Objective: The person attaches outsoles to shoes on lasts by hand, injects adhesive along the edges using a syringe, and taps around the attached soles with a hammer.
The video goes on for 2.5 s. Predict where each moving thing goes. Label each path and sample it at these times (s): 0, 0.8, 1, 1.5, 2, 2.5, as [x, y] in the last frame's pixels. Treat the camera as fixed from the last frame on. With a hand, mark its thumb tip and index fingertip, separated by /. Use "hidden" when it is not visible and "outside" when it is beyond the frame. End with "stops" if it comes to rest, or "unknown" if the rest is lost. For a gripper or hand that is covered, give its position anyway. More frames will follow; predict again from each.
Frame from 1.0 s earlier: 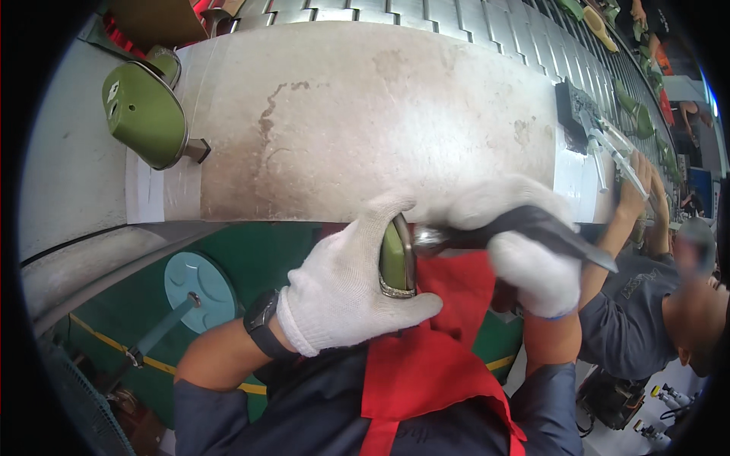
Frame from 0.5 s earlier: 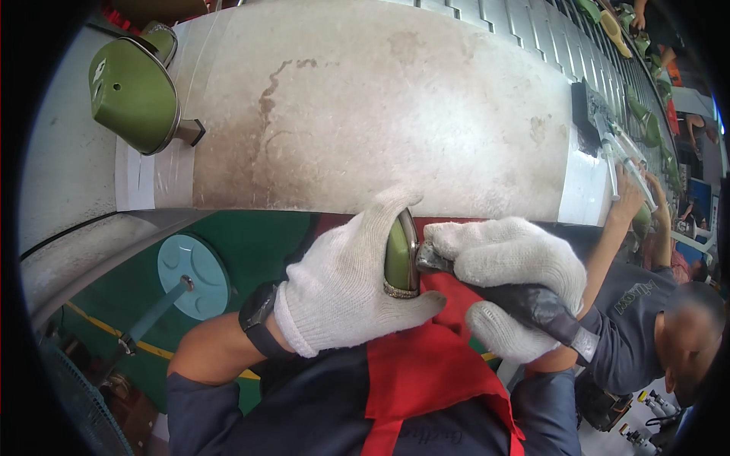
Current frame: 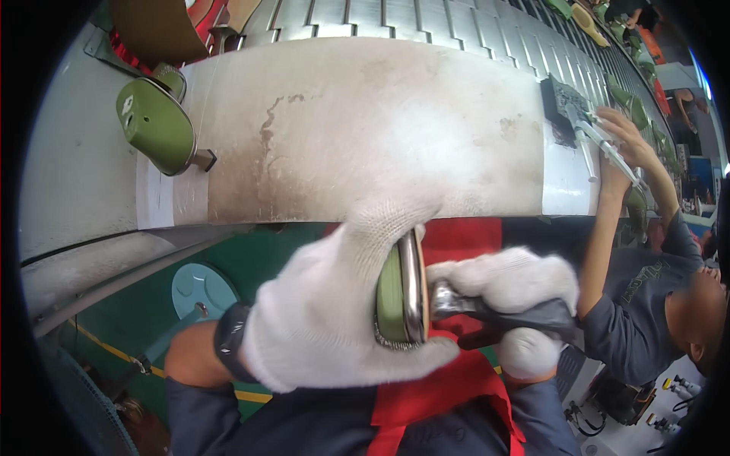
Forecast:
shoe on green last: [399, 290] [502, 208] [513, 211] [521, 244] [520, 275] [493, 288]
black-wrapped cobbler's hammer: [502, 313] [593, 304] [603, 308] [632, 321] [653, 281] [656, 236]
left hand: [425, 348]/[421, 187] [510, 257]/[570, 96] [521, 259]/[576, 111] [516, 269]/[573, 154] [512, 260]/[579, 178] [481, 267]/[567, 148]
right hand: [504, 355]/[499, 290] [601, 366]/[599, 277] [592, 370]/[615, 288] [592, 367]/[608, 295] [605, 347]/[629, 239] [591, 276]/[612, 183]

